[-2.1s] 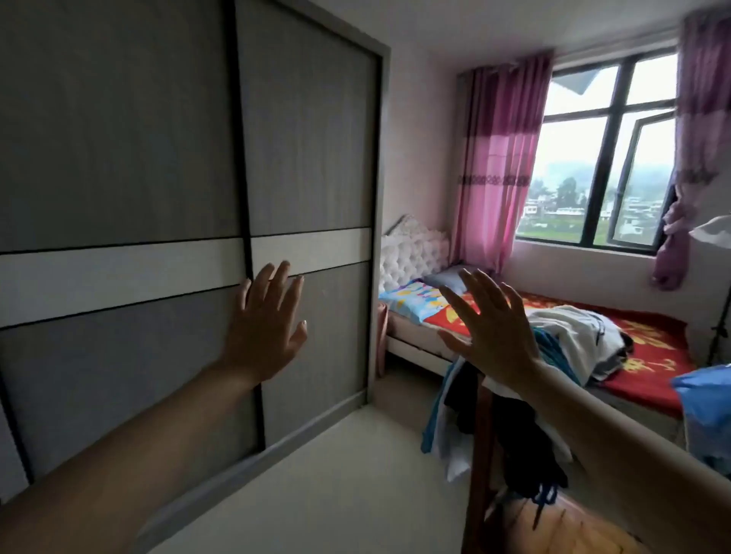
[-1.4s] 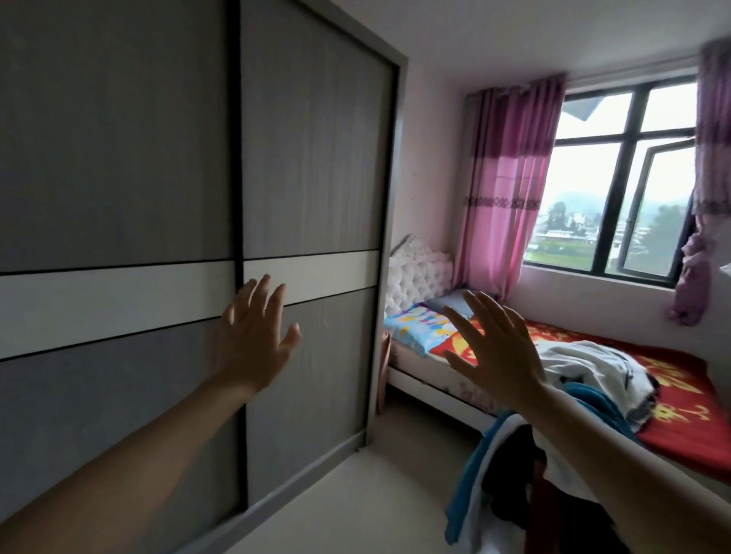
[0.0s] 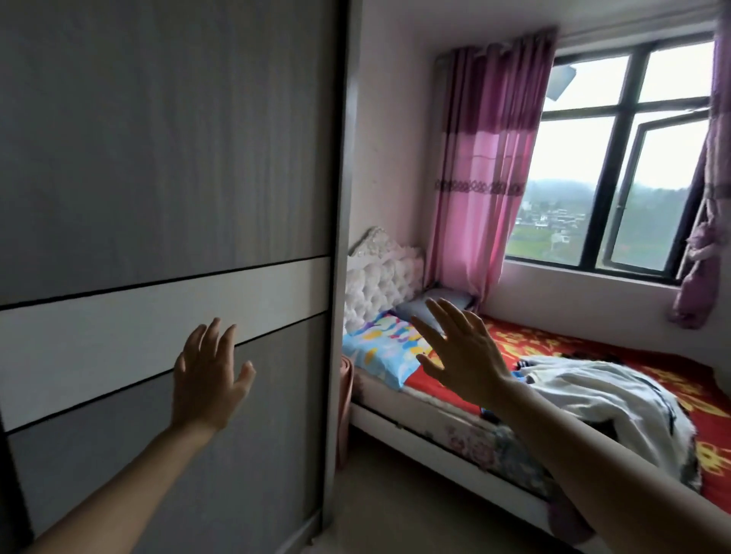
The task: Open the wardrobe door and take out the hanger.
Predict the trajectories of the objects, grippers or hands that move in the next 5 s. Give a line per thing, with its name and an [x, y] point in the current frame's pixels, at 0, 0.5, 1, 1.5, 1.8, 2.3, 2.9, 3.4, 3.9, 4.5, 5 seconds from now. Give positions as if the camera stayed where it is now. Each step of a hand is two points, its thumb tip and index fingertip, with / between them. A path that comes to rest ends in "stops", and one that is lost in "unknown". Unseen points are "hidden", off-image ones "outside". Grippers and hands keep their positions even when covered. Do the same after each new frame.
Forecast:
grey sliding wardrobe door with white stripe: [188, 268] [188, 268] [188, 268] [188, 268] [188, 268] [194, 240] [193, 250] [142, 247] [74, 246] outside outside
left hand: [253, 361]/[233, 338] [295, 323]/[282, 310] [298, 303]/[279, 294] [283, 277]/[272, 261] [275, 279]/[262, 266] [274, 265]/[253, 251] [257, 271]/[244, 253] [202, 276]/[179, 259] [110, 289]/[64, 276] [63, 354]/[9, 347] [80, 345]/outside
right hand: [420, 351]/[416, 312] [406, 306]/[404, 281] [376, 303]/[372, 283] [346, 274]/[339, 259] [326, 277]/[315, 264] [302, 274]/[297, 255] [287, 276]/[285, 257] [245, 283]/[244, 259] [230, 276]/[228, 254] [150, 305]/[130, 280] [100, 311]/[46, 297]

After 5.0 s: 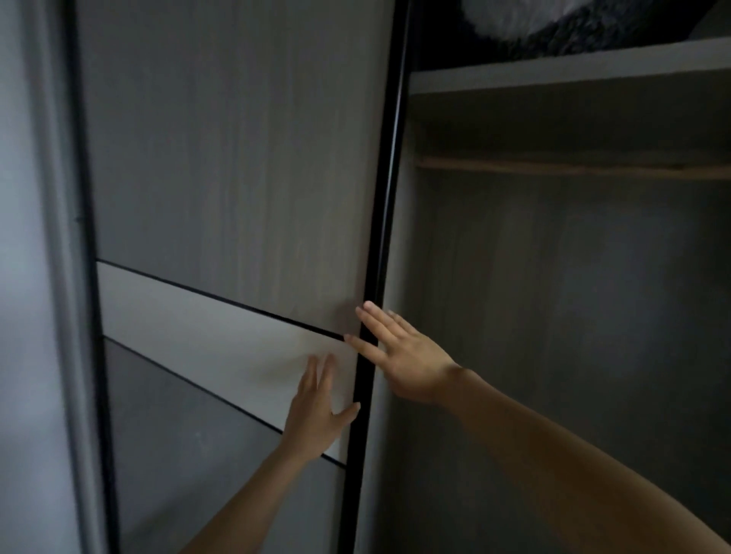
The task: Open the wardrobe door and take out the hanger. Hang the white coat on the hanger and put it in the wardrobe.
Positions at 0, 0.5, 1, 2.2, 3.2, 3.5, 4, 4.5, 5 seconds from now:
grey sliding wardrobe door with white stripe: [234, 257] [206, 238] [191, 246] hidden hidden hidden hidden hidden hidden
left hand: [365, 398]/[328, 348] [328, 370]/[288, 340] [329, 357]/[323, 342] [656, 420]/[639, 414] [677, 363]/[652, 315] outside unknown
right hand: [397, 370]/[351, 330] [335, 343]/[310, 314] [420, 362]/[411, 346] outside outside outside unknown

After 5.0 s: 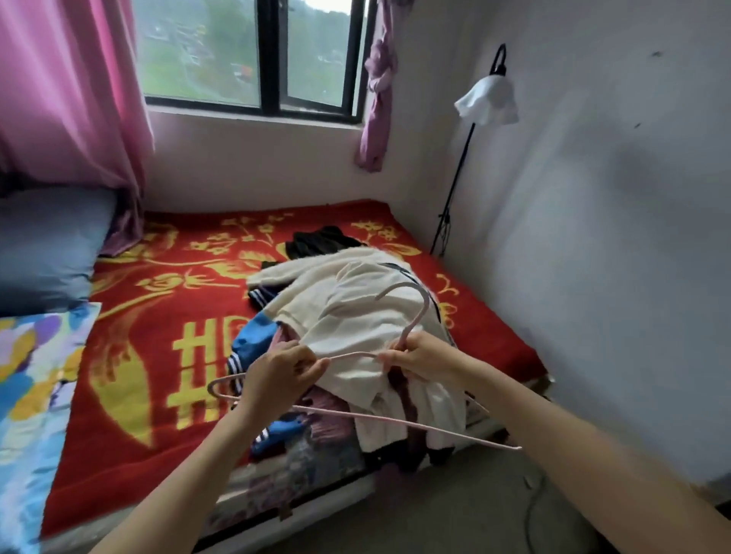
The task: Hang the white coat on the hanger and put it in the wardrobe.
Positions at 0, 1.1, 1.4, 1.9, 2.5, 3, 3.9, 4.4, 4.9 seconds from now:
pink clothes hanger: [377, 377] [521, 317] [498, 293] [449, 275] [419, 268] [414, 248] [416, 257] [361, 261] [368, 221]
white coat with navy collar: [377, 337] [377, 337] [377, 337] [377, 337] [377, 337] [391, 318] [374, 332] [375, 345] [359, 314]
left hand: [325, 357]/[312, 367] [412, 305]/[405, 303] [400, 293]/[392, 292] [386, 277]/[377, 274] [377, 281]/[368, 279] [384, 262]/[383, 263] [373, 294]/[376, 291] [357, 304]/[364, 292] [320, 243]/[326, 228]
right hand: [377, 351]/[384, 369] [512, 304]/[520, 304] [481, 285]/[488, 286] [429, 271]/[439, 268] [413, 278]/[418, 275] [419, 266]/[418, 260] [395, 273]/[408, 264] [355, 269]/[362, 278] [378, 221]/[371, 213]

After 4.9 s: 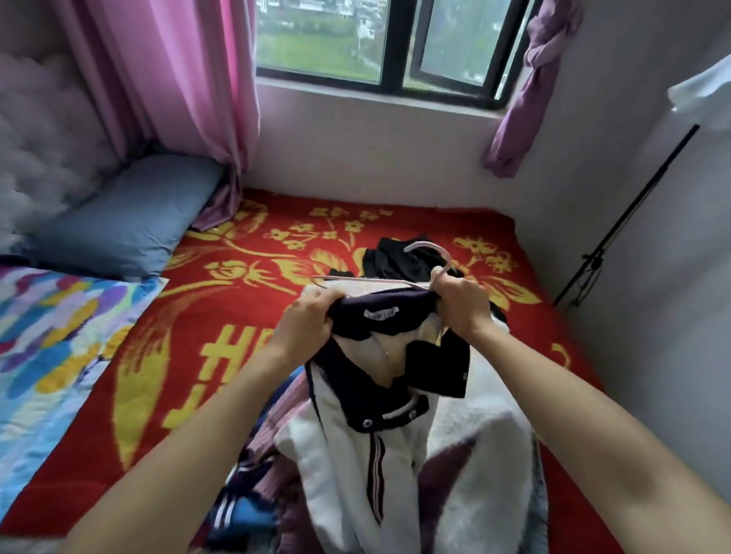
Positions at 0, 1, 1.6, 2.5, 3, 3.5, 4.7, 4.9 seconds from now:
pink clothes hanger: [425, 281] [461, 281] [462, 271] [584, 259] [515, 314] [461, 322] [421, 293] [423, 287]
white coat with navy collar: [371, 423] [398, 404] [396, 413] [394, 408] [396, 413] [376, 420] [384, 402] [383, 403]
left hand: [322, 313]/[343, 287] [347, 328]/[367, 298] [342, 386]/[351, 387] [362, 349]/[368, 355] [386, 357]/[390, 363] [398, 339]/[391, 293] [378, 308]/[392, 279] [377, 303]/[399, 283]
right hand: [442, 287]/[436, 268] [488, 297]/[475, 285] [471, 277]/[465, 267] [582, 240]/[574, 240] [489, 300]/[504, 306] [460, 294]/[462, 309] [517, 331]/[515, 344] [481, 312]/[484, 325]

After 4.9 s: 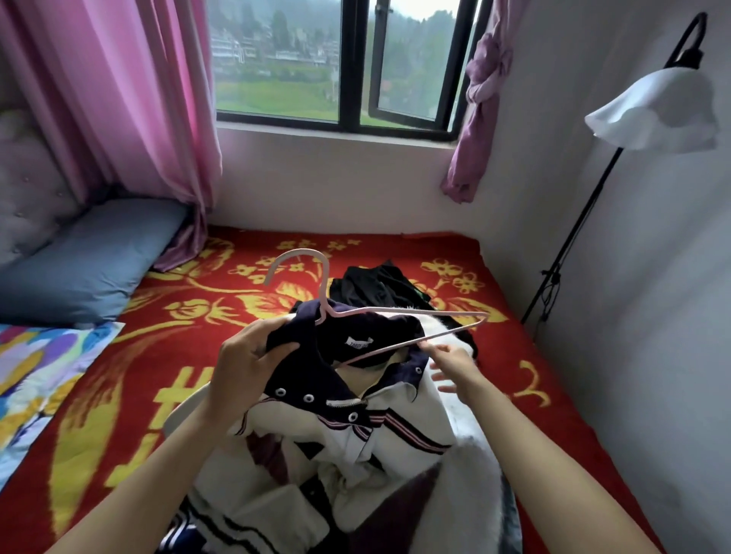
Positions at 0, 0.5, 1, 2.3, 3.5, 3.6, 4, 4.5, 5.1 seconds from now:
pink clothes hanger: [337, 322] [298, 323] [335, 311] [265, 293] [365, 277] [365, 273] [330, 272] [167, 231] hidden
white coat with navy collar: [326, 445] [318, 437] [313, 431] [289, 418] [301, 414] [303, 416] [302, 419] [201, 432] hidden
left hand: [298, 341]/[304, 320] [244, 351]/[255, 318] [291, 327]/[300, 305] [220, 324]/[210, 306] [210, 313]/[207, 289] [211, 314]/[215, 284] [214, 321]/[216, 293] outside unknown
right hand: [417, 342]/[424, 354] [451, 340]/[445, 336] [413, 301]/[416, 289] [409, 276]/[409, 283] [396, 295]/[397, 297] [393, 288]/[395, 289] [361, 282]/[367, 287] [220, 224]/[230, 223] unknown

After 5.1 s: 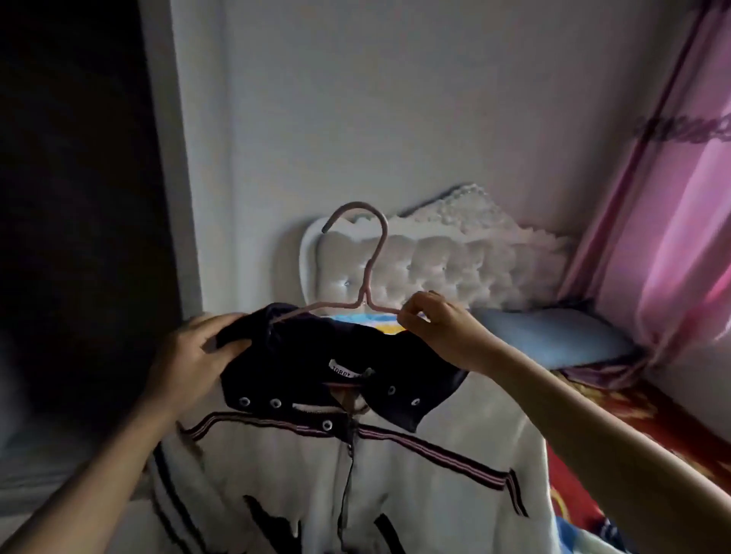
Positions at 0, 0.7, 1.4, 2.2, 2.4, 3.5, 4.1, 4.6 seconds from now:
pink clothes hanger: [363, 306] outside outside outside outside outside outside outside
white coat with navy collar: [354, 457] outside outside outside outside outside outside outside
left hand: [253, 342]/[260, 317] outside outside outside outside outside outside outside
right hand: [394, 308]/[401, 317] outside outside/[0, 217] outside outside outside outside outside

